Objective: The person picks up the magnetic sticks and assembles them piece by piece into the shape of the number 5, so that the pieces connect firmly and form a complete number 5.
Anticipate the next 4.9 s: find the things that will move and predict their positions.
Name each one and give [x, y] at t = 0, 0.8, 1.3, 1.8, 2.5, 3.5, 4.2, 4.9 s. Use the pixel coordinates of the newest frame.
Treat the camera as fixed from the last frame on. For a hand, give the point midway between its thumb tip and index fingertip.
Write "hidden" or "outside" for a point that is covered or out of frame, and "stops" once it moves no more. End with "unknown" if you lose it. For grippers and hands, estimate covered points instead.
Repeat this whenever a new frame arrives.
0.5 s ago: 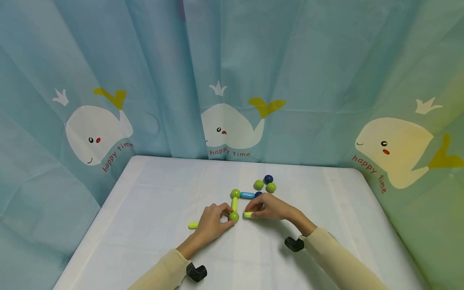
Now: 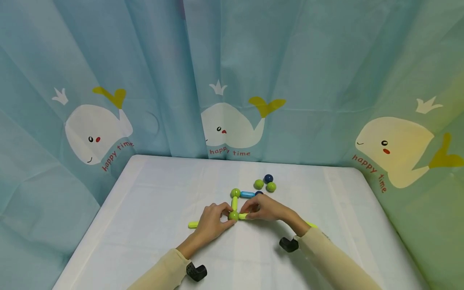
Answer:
right hand: [253, 216] [253, 217] [254, 217] [266, 203] [282, 186] [280, 185] [280, 186] [283, 191]

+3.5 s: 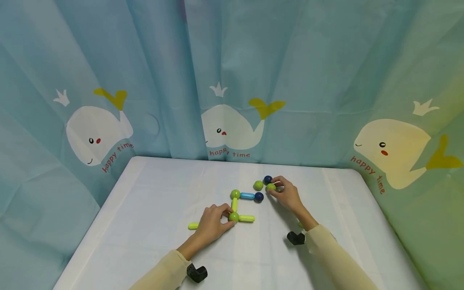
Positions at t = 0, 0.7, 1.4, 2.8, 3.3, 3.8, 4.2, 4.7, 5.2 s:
green magnetic ball: [271, 188] [271, 189] [274, 193] [265, 217] [262, 219] stops
right hand: [279, 186] [279, 187] [282, 192] [273, 217] [270, 220] [268, 221] [267, 221] [267, 221] [276, 217]

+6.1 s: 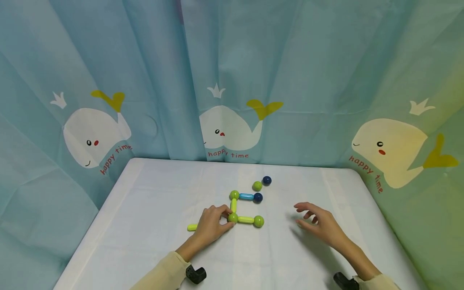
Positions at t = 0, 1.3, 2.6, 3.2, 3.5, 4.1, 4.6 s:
lime green magnetic stick: hidden [305, 225] [293, 228] [279, 236] [272, 239] [266, 238] [265, 236]
right hand: [305, 214] [309, 226] [299, 224] [285, 232] [278, 235] [272, 235] [271, 232]

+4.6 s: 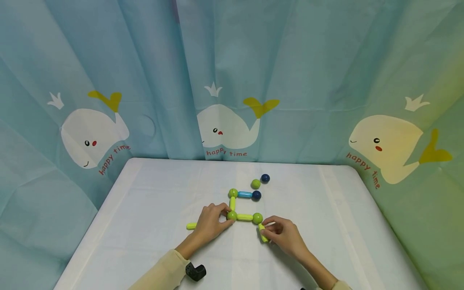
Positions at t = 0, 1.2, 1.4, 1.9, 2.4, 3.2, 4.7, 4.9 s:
right hand: [270, 229] [267, 228] [267, 230] [267, 232] [267, 232] [279, 207] [268, 177] [265, 178]

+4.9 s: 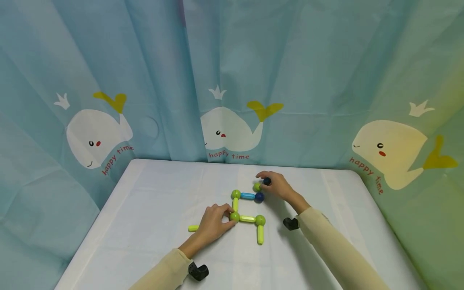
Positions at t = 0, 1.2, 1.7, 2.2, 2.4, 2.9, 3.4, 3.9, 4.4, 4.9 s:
green magnetic ball: [257, 187] [261, 186] [267, 197] [269, 216] [269, 224] [267, 238] [265, 243] stops
left hand: [245, 218] [245, 218] [245, 217] [245, 214] [245, 213] [245, 213] [245, 213] [246, 211] [260, 213] [270, 225]
right hand: [268, 181] [270, 187] [276, 198] [279, 217] [278, 225] [276, 239] [274, 243] stops

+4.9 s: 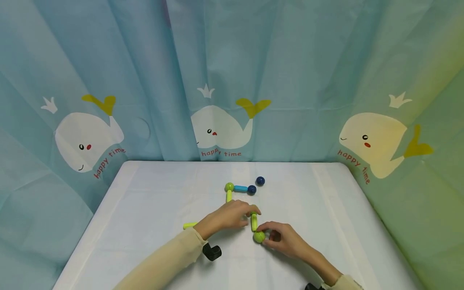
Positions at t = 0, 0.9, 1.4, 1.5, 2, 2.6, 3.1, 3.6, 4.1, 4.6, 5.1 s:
left hand: [262, 218] [263, 226] [265, 226] [265, 226] [267, 223] [266, 223] [265, 223] [265, 224] [263, 222] [253, 213] [224, 209]

